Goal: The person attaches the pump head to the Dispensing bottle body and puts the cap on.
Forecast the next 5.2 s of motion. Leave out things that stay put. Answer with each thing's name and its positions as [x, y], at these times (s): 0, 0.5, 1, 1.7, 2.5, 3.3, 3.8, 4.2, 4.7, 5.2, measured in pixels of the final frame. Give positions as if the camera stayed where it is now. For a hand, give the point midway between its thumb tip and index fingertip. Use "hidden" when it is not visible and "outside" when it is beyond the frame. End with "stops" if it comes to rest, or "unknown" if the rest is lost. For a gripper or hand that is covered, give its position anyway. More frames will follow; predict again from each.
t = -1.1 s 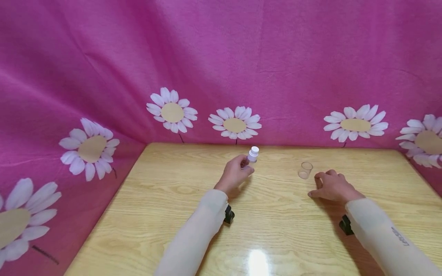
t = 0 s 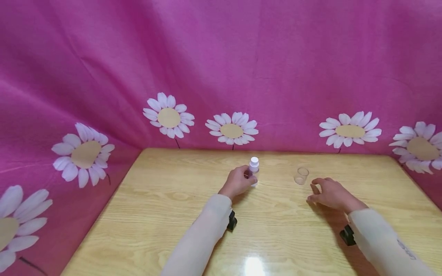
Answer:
clear plastic cap: [302, 176] [302, 176] [302, 176] [302, 176] [301, 175] [300, 175] [301, 174] [301, 172] [295, 164] [290, 161]
right hand: [309, 188] [308, 187] [308, 183] [308, 179] [298, 174] [298, 176] [300, 175] [299, 173] [293, 166] [288, 162]

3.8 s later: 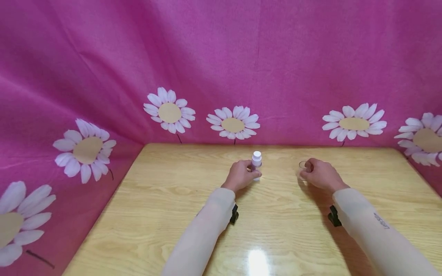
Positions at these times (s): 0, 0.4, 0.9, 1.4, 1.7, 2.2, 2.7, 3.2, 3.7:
clear plastic cap: [303, 169] [303, 167] [297, 159] [292, 156] [289, 153] [283, 151] [277, 150] [269, 148] hidden
right hand: [302, 170] [302, 168] [295, 161] [290, 156] [288, 154] [282, 152] [279, 144] [273, 147] unknown

